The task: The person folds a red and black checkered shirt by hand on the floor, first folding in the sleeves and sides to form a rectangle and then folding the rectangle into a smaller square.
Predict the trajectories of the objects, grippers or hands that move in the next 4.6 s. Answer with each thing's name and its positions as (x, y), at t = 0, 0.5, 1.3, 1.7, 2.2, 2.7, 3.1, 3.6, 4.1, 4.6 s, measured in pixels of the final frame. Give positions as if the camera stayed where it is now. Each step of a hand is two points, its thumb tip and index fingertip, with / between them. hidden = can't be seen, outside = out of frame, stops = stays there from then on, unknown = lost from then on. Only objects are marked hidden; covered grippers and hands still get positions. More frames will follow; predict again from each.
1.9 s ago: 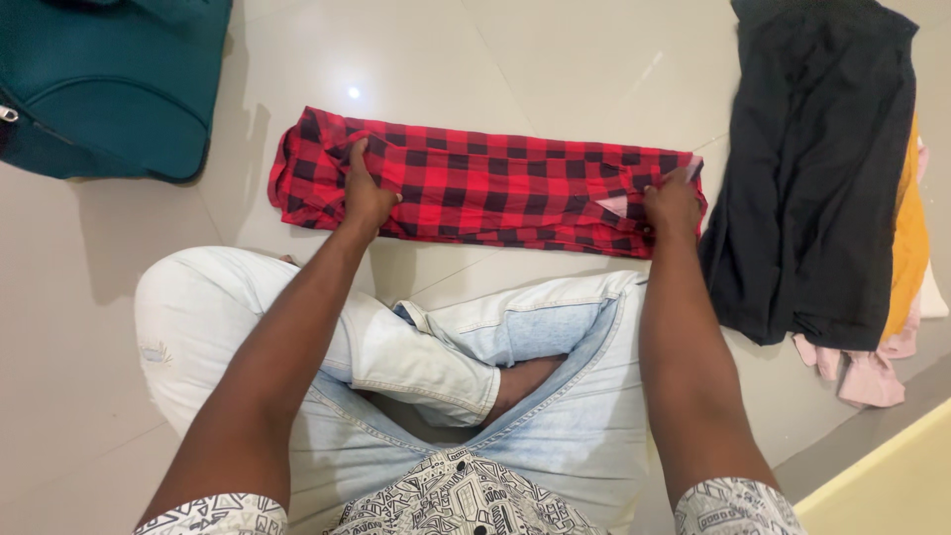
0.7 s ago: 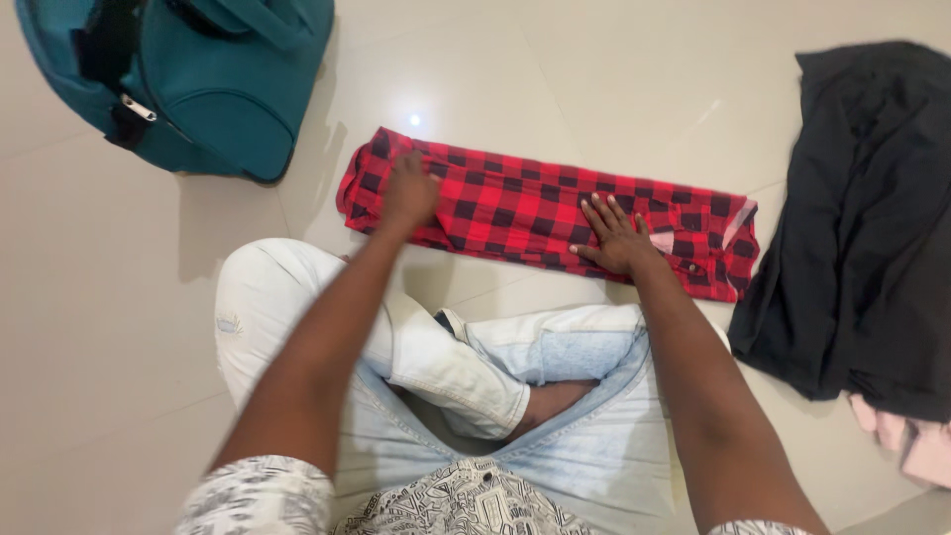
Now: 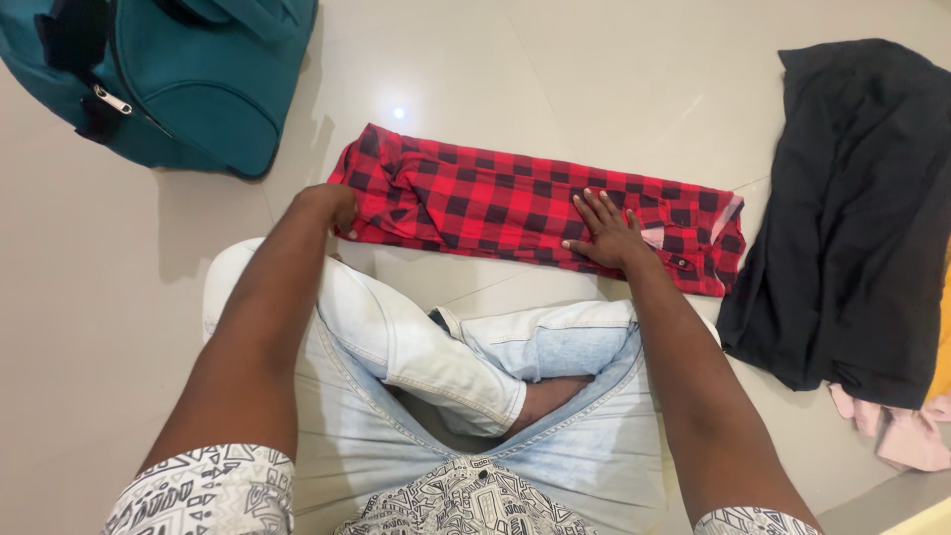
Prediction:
left hand: (355, 243)/(346, 231) (385, 232)/(384, 204) (482, 220)/(479, 178) (501, 208)/(497, 162) (515, 216)/(507, 173) (519, 197)/(511, 156) (372, 126)/(361, 96) (370, 138)/(371, 107) (366, 117)/(374, 112) (368, 135)/(377, 106)
right hand: (564, 248)/(578, 199) (563, 248)/(577, 199) (544, 230)/(557, 189) (560, 214)/(581, 176) (589, 213)/(608, 181) (547, 212)/(564, 176) stops

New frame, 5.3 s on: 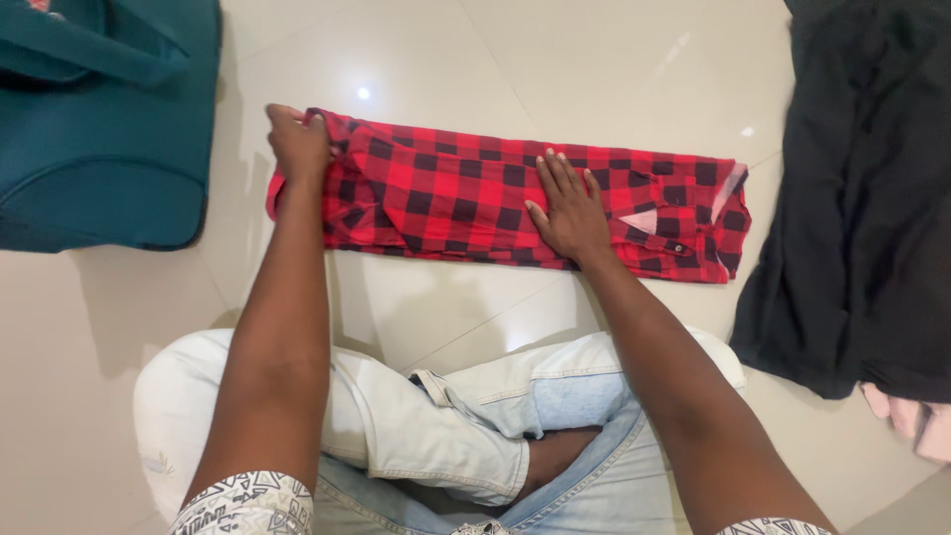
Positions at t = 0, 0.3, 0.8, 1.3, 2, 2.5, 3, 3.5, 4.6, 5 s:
left hand: (315, 115)/(298, 115) (353, 118)/(342, 144) (365, 141)/(353, 131) (351, 145)/(311, 112) (428, 149)/(405, 110) (390, 144)/(359, 103) (392, 195)/(365, 155) (327, 231)/(329, 193) (323, 224)/(311, 207) (347, 237)/(354, 216)
right hand: (529, 203)/(542, 157) (529, 205)/(543, 160) (530, 204)/(544, 160) (530, 203)/(544, 159) (528, 202)/(542, 158) (528, 199)/(543, 155) (530, 201)/(546, 156) (529, 199)/(543, 155) (474, 225)/(475, 173) (414, 254)/(419, 232)

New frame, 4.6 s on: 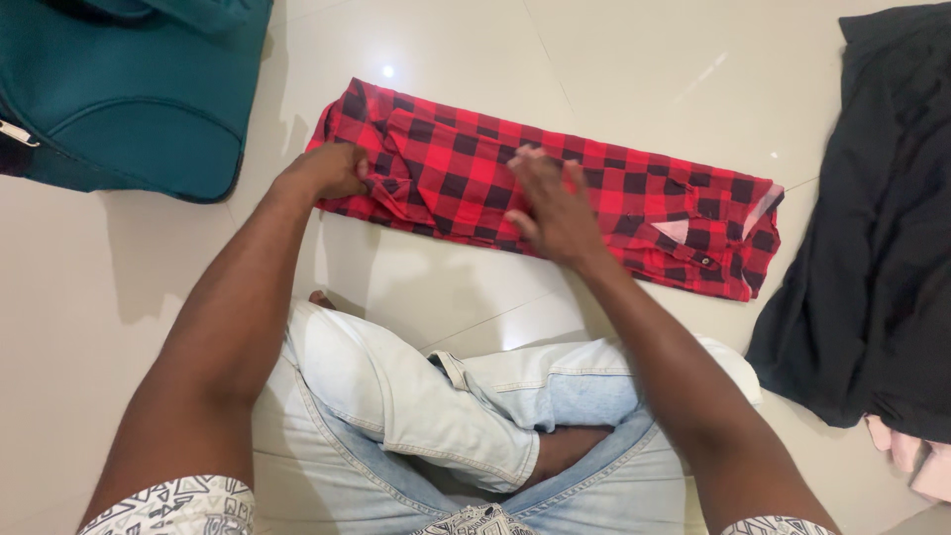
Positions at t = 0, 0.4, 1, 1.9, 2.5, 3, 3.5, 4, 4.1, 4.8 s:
left hand: (363, 195)/(353, 177) (386, 210)/(397, 190) (403, 208)/(404, 180) (397, 210)/(424, 142) (445, 218)/(447, 163) (467, 198)/(458, 145) (588, 214)/(589, 166) (508, 182)/(492, 132) stops
right hand: (512, 214)/(520, 164) (450, 235)/(458, 215) (465, 206)/(467, 198) (451, 242)/(458, 217) (478, 222)/(484, 172) (764, 224)/(776, 230) (600, 188)/(619, 152) (721, 175)/(754, 157) (738, 178)/(769, 164) (740, 221)/(766, 189)

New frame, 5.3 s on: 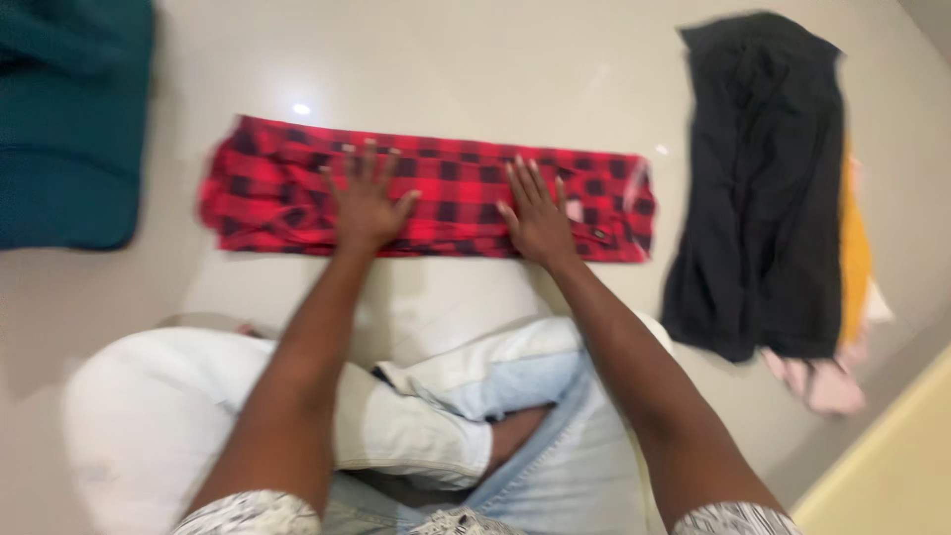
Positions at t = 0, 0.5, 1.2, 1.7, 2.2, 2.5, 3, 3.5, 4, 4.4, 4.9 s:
red and black checkered shirt: (431, 196) (431, 196) (442, 208) (434, 206) (431, 203) (430, 201) (431, 200) (437, 206) (415, 209) (412, 205) (409, 203)
left hand: (416, 193)/(391, 148) (365, 178)/(335, 139) (207, 211)/(207, 206) (240, 237)/(227, 227) (221, 261)/(218, 253) (246, 253)/(231, 232) (275, 232)/(248, 228) (276, 237)/(263, 227) (468, 241)/(456, 194) (473, 239)/(459, 191) (481, 245)/(469, 196)
right hand: (511, 201)/(521, 164) (530, 213)/(539, 175) (533, 209)/(543, 172) (532, 206)/(542, 168) (531, 204)/(542, 166) (530, 203)/(541, 167) (530, 204)/(541, 167) (574, 192)/(584, 170) (630, 194)/(671, 208) (607, 205)/(623, 209) (609, 210)/(616, 202)

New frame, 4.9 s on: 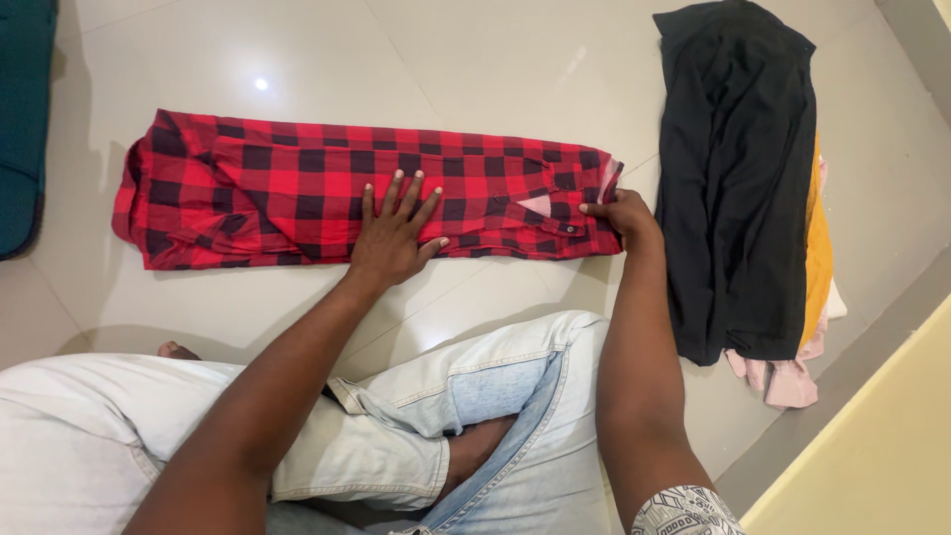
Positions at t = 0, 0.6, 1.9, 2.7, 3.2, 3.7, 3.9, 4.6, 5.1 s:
red and black checkered shirt: (371, 193) (374, 196) (323, 196) (368, 194) (391, 191) (483, 199) (424, 190) (422, 178) (431, 117)
left hand: (447, 241)/(436, 189) (433, 222)/(416, 173) (334, 153)/(395, 149) (358, 151)/(435, 160) (369, 156)/(420, 164) (412, 160)/(426, 162) (353, 129)/(405, 147) (365, 163)/(351, 153) (376, 146)/(394, 140)
right hand: (582, 208)/(589, 199) (589, 211)/(593, 202) (474, 186)/(489, 177) (512, 190)/(522, 185) (534, 188)/(542, 180) (578, 155)/(603, 127) (441, 141)/(453, 96) (476, 184)/(478, 180) (420, 238)/(401, 203)

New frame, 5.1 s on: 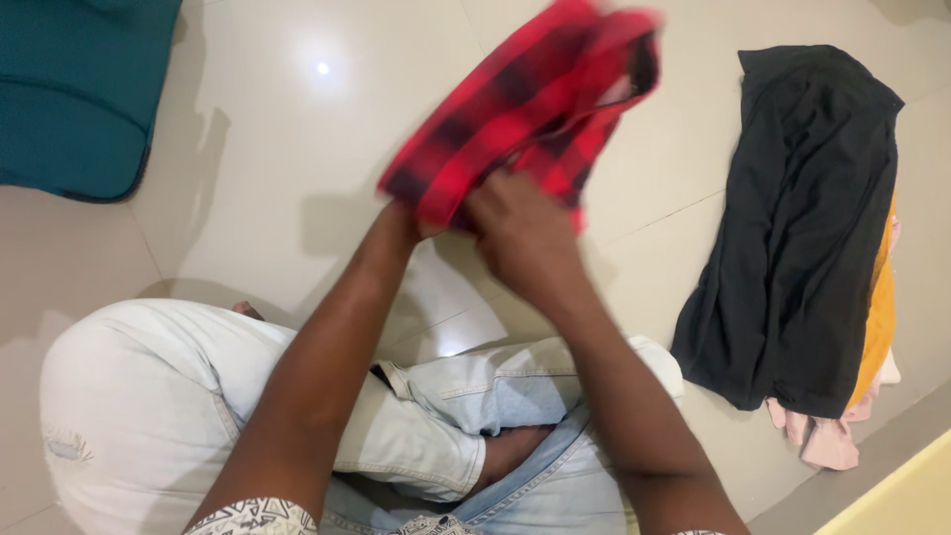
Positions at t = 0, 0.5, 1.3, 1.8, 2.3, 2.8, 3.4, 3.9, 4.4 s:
red and black checkered shirt: (513, 126) (478, 228) (453, 225) (467, 210) (463, 210) (462, 209) (462, 215) stops
left hand: (448, 145)/(463, 141) (423, 136)/(463, 155) (389, 135)/(379, 149) (414, 193)/(405, 160) (424, 160)/(410, 154) (423, 206)/(403, 190) (426, 237)/(421, 221) (419, 179)/(420, 168) (417, 183)/(396, 174)
right hand: (491, 239)/(481, 203) (481, 301)/(469, 281) (512, 174)/(517, 168) (533, 159)/(528, 153) (528, 173)/(526, 177) (515, 209)/(523, 199) (512, 245)/(526, 235) (511, 193)/(515, 178) (514, 195)/(535, 170)

